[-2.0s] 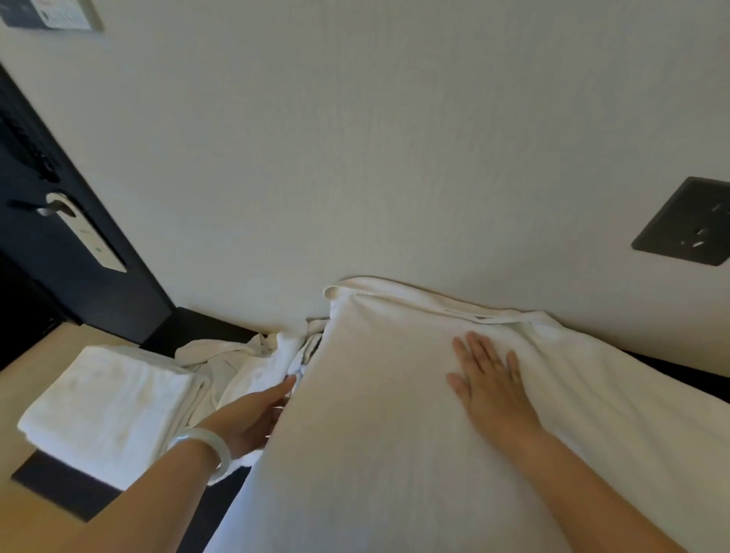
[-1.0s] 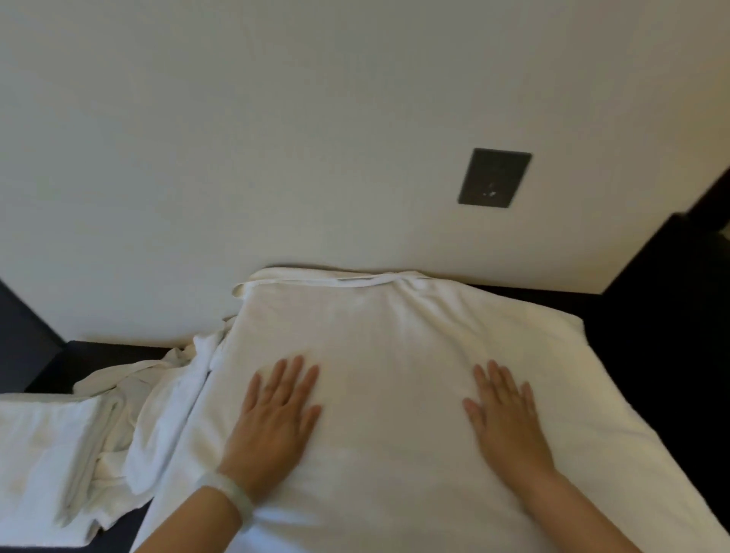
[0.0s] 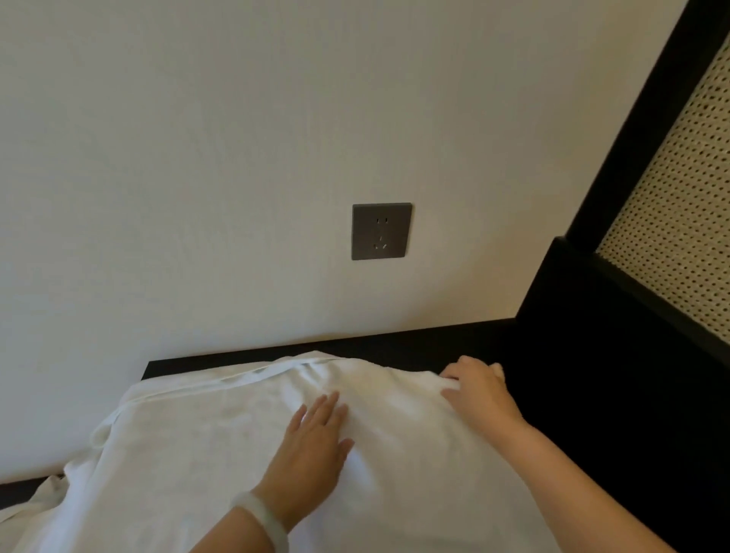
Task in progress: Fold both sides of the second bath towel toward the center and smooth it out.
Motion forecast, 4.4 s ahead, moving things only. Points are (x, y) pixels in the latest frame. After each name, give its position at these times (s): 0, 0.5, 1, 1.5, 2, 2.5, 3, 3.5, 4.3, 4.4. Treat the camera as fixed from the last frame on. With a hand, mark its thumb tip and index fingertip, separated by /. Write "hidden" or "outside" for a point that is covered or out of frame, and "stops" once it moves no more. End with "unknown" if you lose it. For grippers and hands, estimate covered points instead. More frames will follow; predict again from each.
white bath towel: (308, 468) (282, 483) (277, 467) (391, 429) (388, 437) (395, 441) (388, 450) (386, 453) (337, 416) (336, 413)
left hand: (352, 427)/(351, 387) (371, 466)/(379, 450) (377, 430)/(374, 402) (375, 394)/(364, 377) (373, 392)/(362, 368) (385, 424)/(374, 421) (356, 419)/(380, 418) (344, 422)/(368, 422) (300, 371)/(297, 351) (299, 368)/(299, 341)
right hand: (444, 384)/(435, 378) (452, 451)/(447, 447) (462, 387)/(470, 393) (476, 330)/(483, 323) (535, 420)/(541, 423) (537, 407)/(536, 416) (536, 409)/(530, 413) (536, 422)/(541, 410) (424, 346)/(438, 325) (423, 342)/(435, 325)

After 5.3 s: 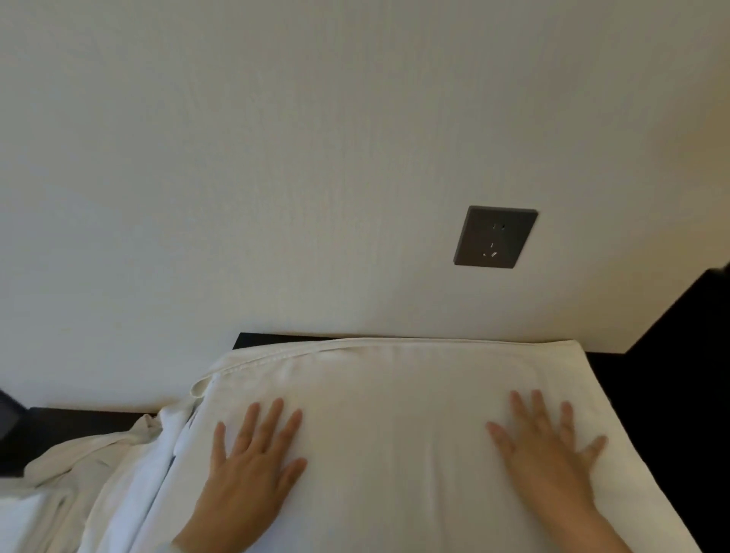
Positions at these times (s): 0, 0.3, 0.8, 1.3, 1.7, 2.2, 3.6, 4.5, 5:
white bath towel: (399, 456) (408, 488) (380, 465) (354, 428) (349, 431) (346, 431) (390, 461) (432, 473) (441, 484)
left hand: (300, 447)/(290, 441) (295, 476)/(290, 443) (290, 491)/(283, 466) (254, 373)/(254, 347) (228, 380)/(221, 385) (216, 353)/(218, 362) (285, 404)/(284, 367) (438, 438)/(434, 393) (441, 439)/(437, 391)
right hand: (493, 420)/(514, 388) (541, 448)/(559, 413) (427, 446)/(439, 400) (401, 369)/(398, 360) (389, 374)/(392, 367) (394, 372)/(388, 372) (433, 432)/(453, 393) (541, 397)/(549, 359) (542, 443)/(548, 397)

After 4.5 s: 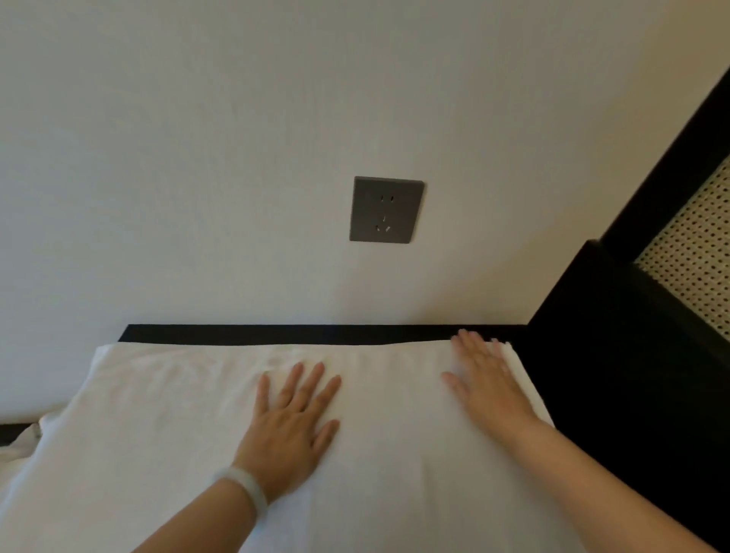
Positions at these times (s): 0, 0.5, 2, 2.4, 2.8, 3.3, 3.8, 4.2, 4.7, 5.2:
white bath towel: (331, 456) (335, 467) (321, 481) (286, 487) (302, 488) (278, 494) (304, 537) (300, 544) (313, 520) (310, 545)
left hand: (333, 420)/(336, 374) (334, 421)/(336, 372) (167, 402)/(153, 367) (132, 524)/(135, 452) (166, 483)/(161, 424) (106, 451)/(98, 406) (86, 483)/(75, 437) outside/(184, 486) (235, 420)/(226, 380) (183, 508)/(177, 456)
right hand: (444, 371)/(454, 333) (438, 415)/(448, 370) (345, 391)/(355, 354) (348, 477)/(372, 436) (423, 443)/(432, 395) (292, 499)/(312, 430) (315, 492)/(328, 435) (467, 523)/(492, 471) (420, 407)/(439, 373) (409, 469)/(435, 428)

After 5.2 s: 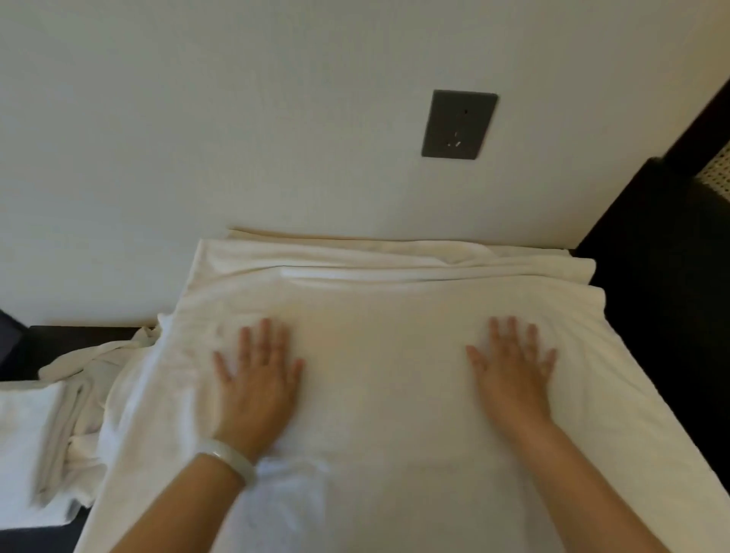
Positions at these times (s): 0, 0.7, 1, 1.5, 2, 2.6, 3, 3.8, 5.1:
white bath towel: (394, 393) (384, 382) (396, 381) (384, 392) (376, 386) (387, 396) (380, 389) (409, 369) (388, 381)
left hand: (302, 357)/(287, 328) (280, 372)/(268, 329) (301, 315)/(290, 283) (239, 394)/(224, 359) (141, 436)/(128, 442) (165, 432)/(136, 427) (377, 422)/(373, 374) (462, 417)/(449, 380) (447, 431)/(447, 385)
right hand: (471, 348)/(491, 322) (435, 359)/(448, 322) (422, 307)/(438, 282) (383, 380)/(410, 353) (313, 424)/(323, 373) (330, 435)/(349, 381) (437, 435)/(444, 386) (596, 439)/(619, 401) (522, 377)/(529, 333)

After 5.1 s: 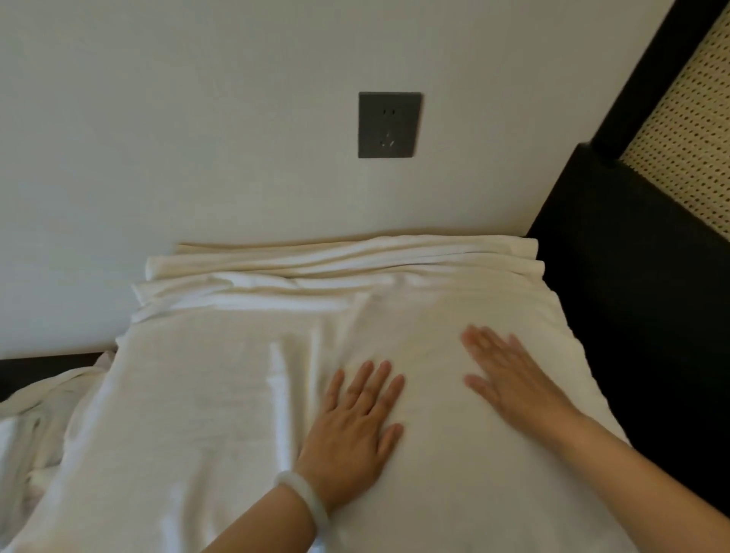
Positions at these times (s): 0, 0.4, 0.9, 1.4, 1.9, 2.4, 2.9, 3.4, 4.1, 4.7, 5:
white bath towel: (342, 382) (347, 400) (334, 407) (286, 418) (267, 430) (329, 353) (348, 320) (312, 417) (278, 349) (270, 282) (278, 308)
left hand: (399, 425)/(399, 380) (261, 438)/(256, 384) (117, 494)/(95, 438) (30, 528)/(66, 509) outside/(9, 458) (76, 378)/(97, 365) (155, 324)/(163, 346) (90, 484)/(98, 509) (106, 270)/(111, 288) (131, 241)/(134, 256) (164, 265)/(164, 280)
right hand: (473, 365)/(478, 322) (376, 430)/(380, 381) (249, 475)/(246, 414) (194, 506)/(196, 441) (138, 529)/(154, 458) (402, 390)/(405, 403) (371, 320)/(365, 307) (392, 438)/(410, 455) (363, 247)/(371, 253) (360, 232)/(366, 242) (349, 254)/(350, 257)

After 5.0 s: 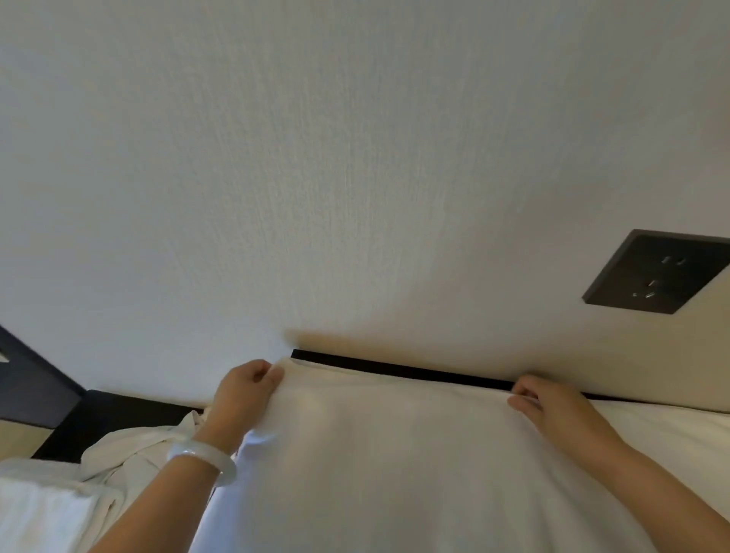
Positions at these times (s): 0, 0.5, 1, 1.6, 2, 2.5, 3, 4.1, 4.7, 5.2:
white bath towel: (411, 468) (411, 467) (417, 481) outside outside outside hidden outside outside outside
left hand: (280, 369)/(277, 389) (286, 356)/(279, 382) (285, 360)/(281, 374) (158, 243)/(178, 243) outside unknown
right hand: (510, 401)/(515, 410) (508, 407)/(524, 409) (518, 432)/(518, 425) outside outside outside unknown

